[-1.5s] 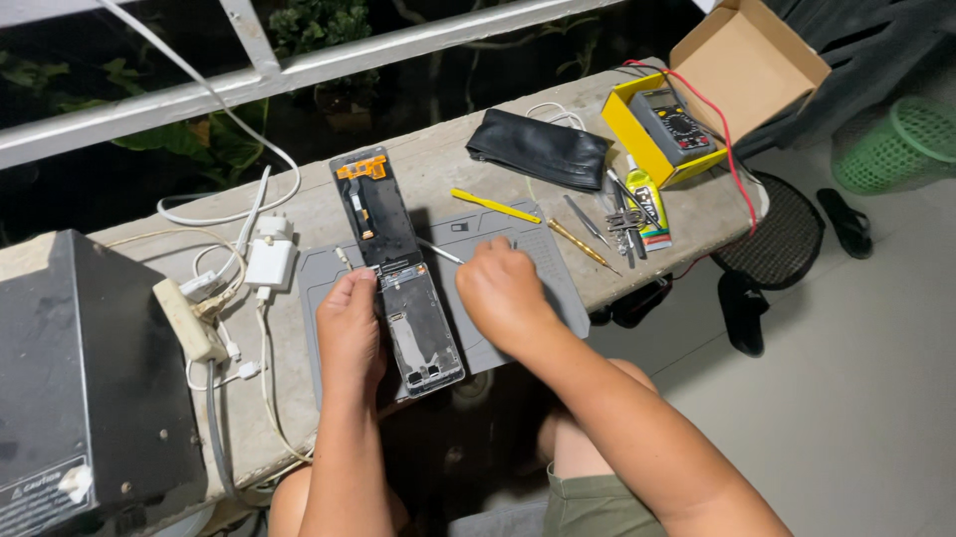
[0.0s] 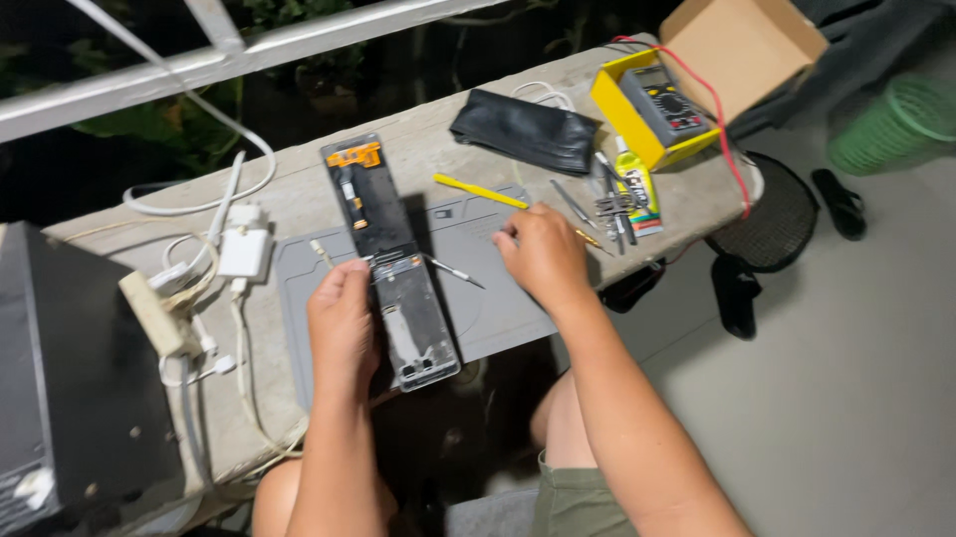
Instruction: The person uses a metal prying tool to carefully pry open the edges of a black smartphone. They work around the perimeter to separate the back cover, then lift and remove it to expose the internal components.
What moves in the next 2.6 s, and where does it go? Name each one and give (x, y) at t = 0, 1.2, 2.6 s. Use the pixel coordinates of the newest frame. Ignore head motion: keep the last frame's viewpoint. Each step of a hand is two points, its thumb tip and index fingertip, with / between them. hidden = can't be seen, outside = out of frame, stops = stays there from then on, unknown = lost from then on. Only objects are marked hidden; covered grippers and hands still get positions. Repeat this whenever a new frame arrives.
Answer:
right hand: (503, 238)/(508, 235) (467, 255)/(475, 256) (400, 296)/(402, 296)

